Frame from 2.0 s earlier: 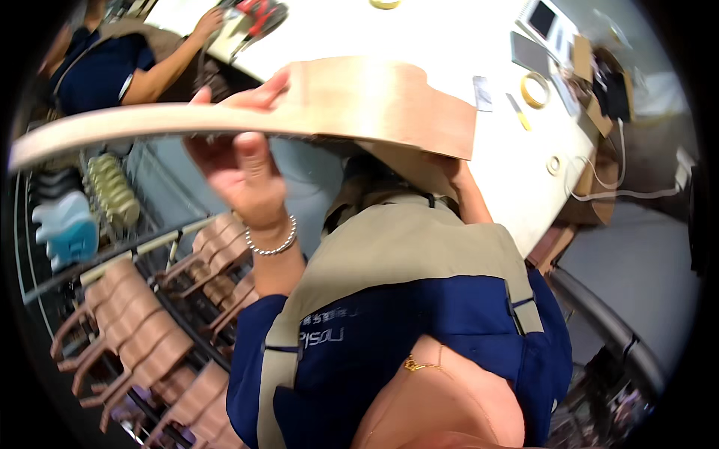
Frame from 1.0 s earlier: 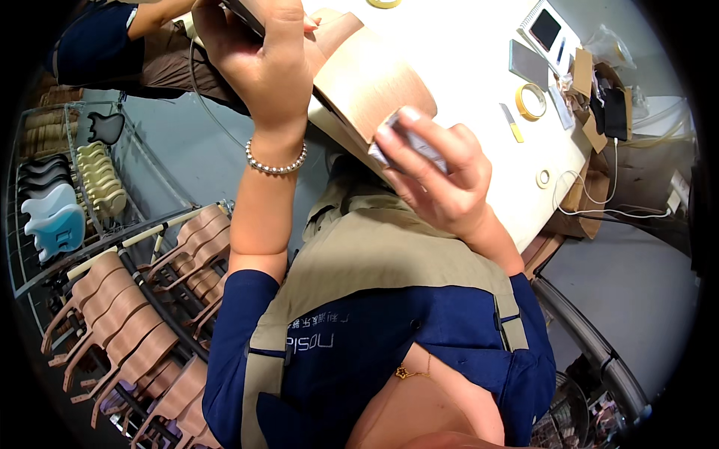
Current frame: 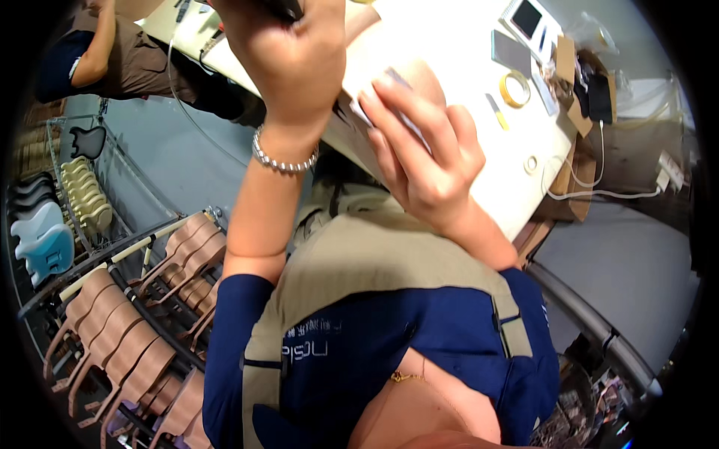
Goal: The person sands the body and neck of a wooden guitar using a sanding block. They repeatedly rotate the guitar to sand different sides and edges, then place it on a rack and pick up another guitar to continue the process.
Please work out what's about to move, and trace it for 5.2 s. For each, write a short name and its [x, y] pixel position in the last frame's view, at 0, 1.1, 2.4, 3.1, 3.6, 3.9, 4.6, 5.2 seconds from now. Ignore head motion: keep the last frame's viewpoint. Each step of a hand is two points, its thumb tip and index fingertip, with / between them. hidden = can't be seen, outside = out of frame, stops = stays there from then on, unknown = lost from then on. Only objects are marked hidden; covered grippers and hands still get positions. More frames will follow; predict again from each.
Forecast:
unfinished wooden acoustic guitar: [371, 54] [382, 71] [505, 78] [515, 156] [491, 143] [503, 139] [487, 132] [508, 149]
small gray sanding block: [389, 106] [437, 134] [548, 104] [506, 101] [500, 94] [541, 146] [502, 125] [482, 113]
left hand: outside outside outside [502, 77]/[511, 69] [364, 47]/[499, 42] [437, 55]/[480, 35] [413, 23]/[458, 1] [452, 88]/[509, 61]
right hand: [385, 129]/[377, 105] [431, 160]/[425, 137] [486, 122]/[504, 82] [460, 86]/[467, 69] [450, 85]/[459, 73] [504, 118]/[506, 100] [459, 118]/[473, 109] [444, 107]/[457, 99]

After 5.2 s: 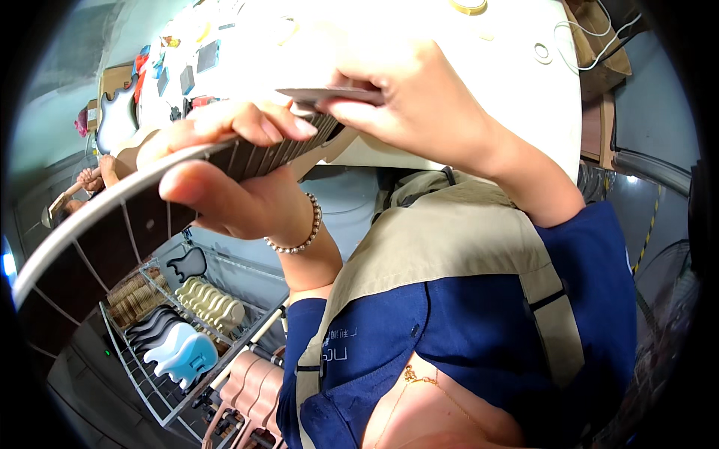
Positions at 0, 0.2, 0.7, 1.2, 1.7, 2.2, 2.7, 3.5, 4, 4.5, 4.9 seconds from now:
unfinished wooden acoustic guitar: [315, 137] [316, 129] [311, 132] [300, 138] [302, 141] [305, 142] [286, 136] [297, 177] [295, 174] [311, 164] [320, 183]
small gray sanding block: [331, 97] [357, 99] [339, 103] [324, 101] [306, 97] [315, 99] [470, 27] [433, 26] stops
left hand: [164, 238]/[200, 134] [156, 233]/[194, 129] [151, 238]/[183, 141] [154, 243]/[183, 148] [160, 254]/[199, 149] [150, 245]/[178, 147] [184, 247]/[183, 205] [241, 262]/[234, 254] [240, 260]/[236, 252] [244, 259]/[243, 249] [265, 245]/[264, 223]
right hand: [339, 102]/[341, 85] [364, 107]/[364, 92] [344, 114]/[348, 96] [330, 116]/[334, 97] [308, 100]/[307, 83] [321, 99]/[316, 86] [458, 25]/[470, 22] [425, 62]/[399, 71] [433, 56]/[406, 65] [435, 53]/[407, 67] [377, 125]/[359, 94]

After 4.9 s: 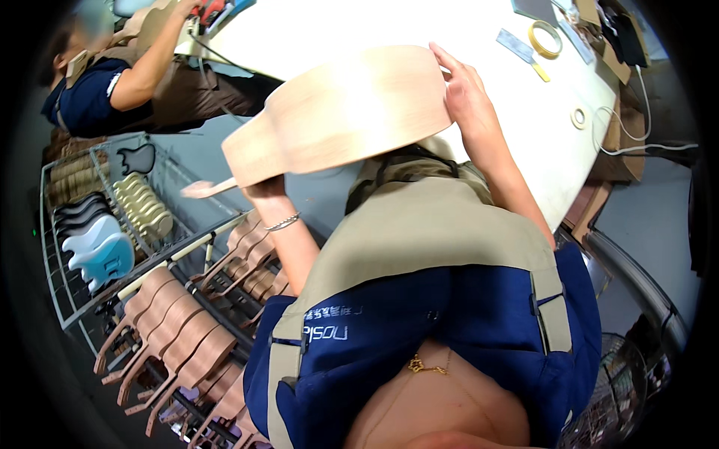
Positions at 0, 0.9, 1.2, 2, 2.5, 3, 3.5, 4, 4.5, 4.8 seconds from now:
unfinished wooden acoustic guitar: [337, 112] [327, 124] [353, 104] [416, 32] [416, 31] [413, 29] [413, 30] [402, 26] stops
small gray sanding block: [515, 45] [515, 45] [515, 45] [496, 45] [485, 31] [478, 16] [481, 23] [457, 12] [444, 18] [453, 11]
left hand: [236, 155]/[245, 133] [289, 150]/[301, 134] [267, 144]/[275, 135] [403, 75]/[361, 6] [401, 71]/[354, 4] [401, 73]/[355, 4] [404, 73]/[356, 5] [401, 72]/[364, 2] [407, 71]/[368, 3] [407, 72]/[367, 2]
right hand: [451, 83]/[433, 52] [398, 167]/[390, 76] [417, 128]/[410, 43] [499, 53]/[506, 46] [470, 37]/[470, 25] [461, 35]/[467, 12] [455, 37]/[469, 11] [438, 41]/[440, 8] [435, 45]/[433, 12] [439, 38]/[438, 6]

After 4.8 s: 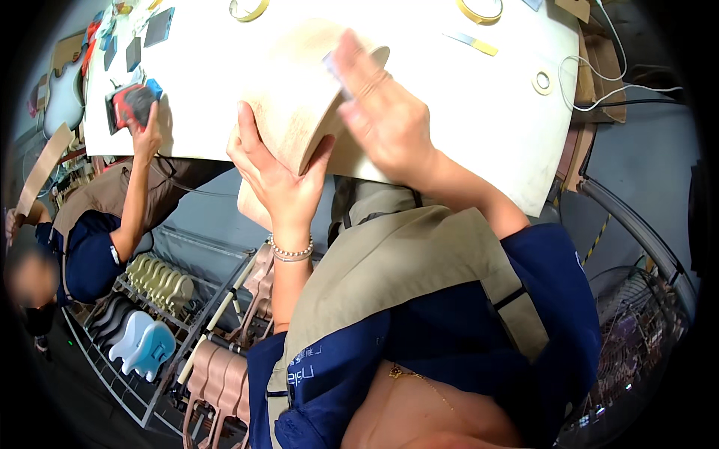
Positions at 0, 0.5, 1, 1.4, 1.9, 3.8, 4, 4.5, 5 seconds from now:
unfinished wooden acoustic guitar: [298, 95] [318, 65] [302, 87] [301, 90] [305, 94] [288, 118] [254, 180] [260, 208] [291, 155]
small gray sanding block: [337, 74] [316, 95] [360, 54] [352, 57] [367, 40] [421, 53] stops
left hand: [326, 143]/[241, 105] [321, 146]/[236, 109] [322, 142]/[234, 105] [322, 140]/[235, 106] [324, 141]/[238, 105] [291, 168]/[193, 144] [248, 241]/[181, 214] [267, 238]/[274, 225] [253, 222]/[257, 205]
right hand: [339, 107]/[317, 74] [340, 109]/[327, 72] [352, 88]/[353, 38] [347, 91]/[345, 43] [376, 74]/[365, 36] [390, 87]/[426, 19] [354, 199]/[311, 38] [301, 260]/[236, 157] [314, 194]/[264, 131]

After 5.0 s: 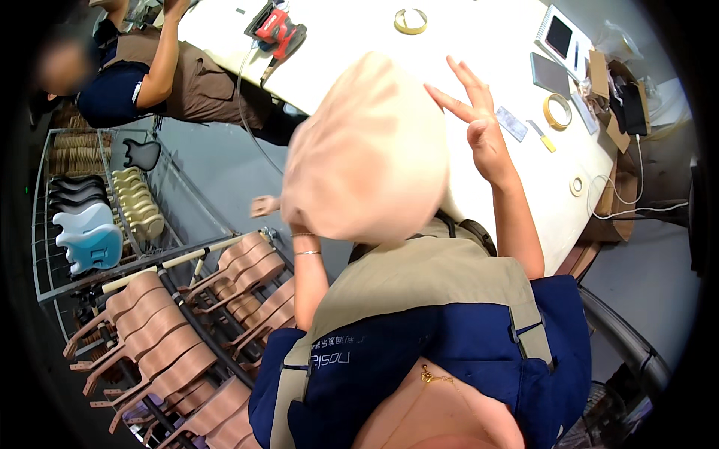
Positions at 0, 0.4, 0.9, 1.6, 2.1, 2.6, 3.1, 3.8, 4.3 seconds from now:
unfinished wooden acoustic guitar: [362, 152] [362, 164] [372, 164] [364, 165] [399, 155] [415, 153] [430, 152] [433, 159] [442, 156]
small gray sanding block: [511, 123] [511, 123] [511, 123] [511, 123] [511, 123] [511, 123] [535, 123] [463, 135] [482, 135]
left hand: [292, 185]/[304, 174] [231, 177]/[233, 164] [229, 164]/[227, 156] [257, 149]/[238, 137] [276, 165]/[309, 94] [239, 182]/[274, 132] [286, 164]/[283, 161] [316, 174]/[305, 174] [336, 164]/[317, 162]
right hand: [472, 129]/[429, 89] [441, 182]/[455, 96] [441, 179]/[460, 103] [442, 195]/[452, 121] [465, 190]/[473, 116] [538, 124]/[540, 117] [528, 122]/[534, 111] [477, 166]/[468, 128] [490, 157]/[483, 126]

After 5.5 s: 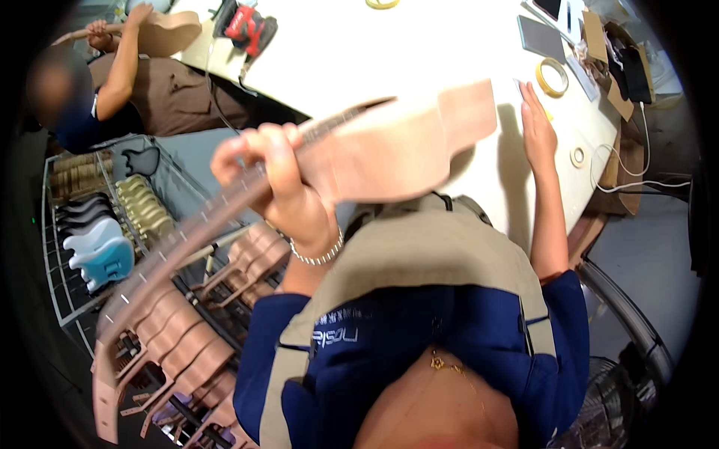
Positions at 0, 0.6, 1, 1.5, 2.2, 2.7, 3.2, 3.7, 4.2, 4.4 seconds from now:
unfinished wooden acoustic guitar: [376, 148] [354, 112] [358, 120] [357, 130] [357, 133] [348, 148] [363, 149] [405, 143] [387, 139] [392, 145]
left hand: [276, 146]/[240, 143] [246, 118]/[247, 80] [233, 156]/[242, 140] [242, 176]/[253, 168] [229, 187]/[239, 161] [212, 216]/[208, 166] [223, 210]/[207, 155] [271, 186]/[254, 128] [200, 215]/[193, 157] [195, 219]/[190, 157]
right hand: [521, 105]/[520, 87] [508, 120]/[487, 110] [493, 114]/[458, 96] [501, 120]/[451, 92] [508, 113]/[460, 98] [483, 136]/[470, 119] [484, 138]/[478, 120] [496, 126]/[481, 110] [506, 118]/[480, 105] [511, 122]/[479, 107]

